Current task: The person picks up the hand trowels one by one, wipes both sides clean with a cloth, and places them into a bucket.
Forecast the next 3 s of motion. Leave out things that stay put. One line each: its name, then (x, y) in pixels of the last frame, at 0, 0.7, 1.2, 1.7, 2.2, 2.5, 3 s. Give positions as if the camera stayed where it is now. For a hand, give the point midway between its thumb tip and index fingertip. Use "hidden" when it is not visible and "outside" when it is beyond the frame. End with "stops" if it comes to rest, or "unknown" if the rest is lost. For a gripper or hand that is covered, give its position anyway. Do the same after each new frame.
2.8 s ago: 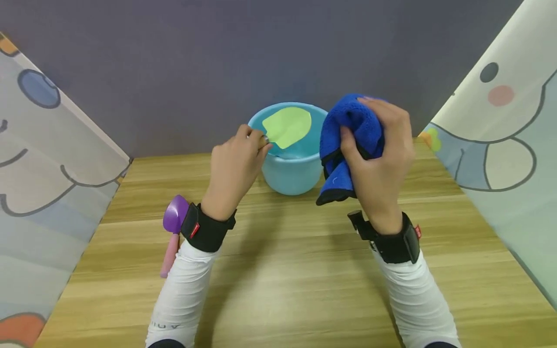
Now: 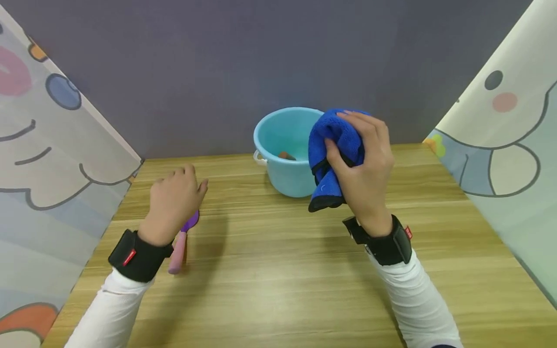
purple trowel with pink handle: (184, 232) (183, 226) (183, 224) (185, 203) (213, 173) (242, 157) (289, 134)
blue cloth with black trim: (336, 155) (327, 158) (325, 158) (324, 160) (324, 162) (322, 166) (310, 175)
left hand: (190, 184) (176, 246) (168, 239) (170, 223) (199, 188) (227, 169) (270, 155)
right hand: (334, 125) (323, 130) (322, 132) (321, 132) (321, 133) (321, 136) (306, 149)

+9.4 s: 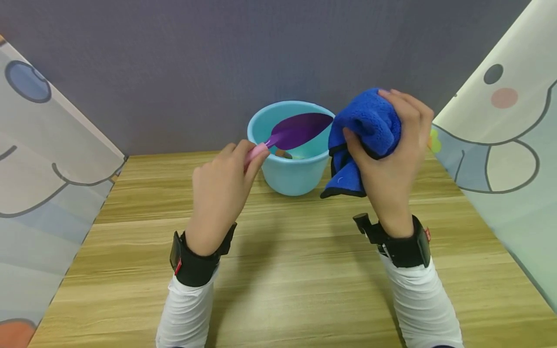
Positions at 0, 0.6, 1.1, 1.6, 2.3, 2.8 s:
purple trowel with pink handle: (283, 138) (282, 140) (288, 144) (283, 158) (280, 161) (288, 158)
blue cloth with black trim: (363, 137) (357, 139) (334, 152) (321, 151) (314, 152) (320, 152)
left hand: (259, 154) (260, 149) (268, 154) (279, 161) (278, 161) (282, 158)
right hand: (368, 108) (365, 110) (335, 129) (308, 135) (289, 148) (301, 141)

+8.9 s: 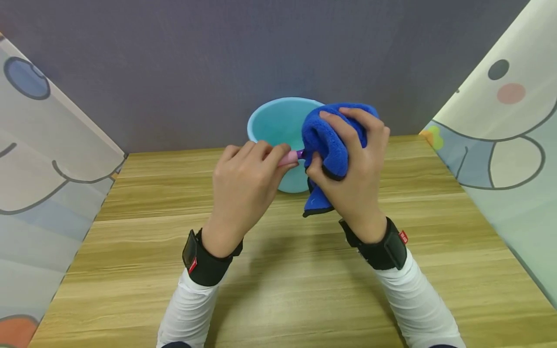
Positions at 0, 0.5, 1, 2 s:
purple trowel with pink handle: (300, 155) (302, 153) (300, 148) (293, 139)
blue cloth with black trim: (334, 149) (341, 148) (348, 144) (362, 138)
left hand: (292, 153) (290, 152) (282, 149) (274, 146)
right hand: (321, 132) (331, 127) (343, 117) (363, 109)

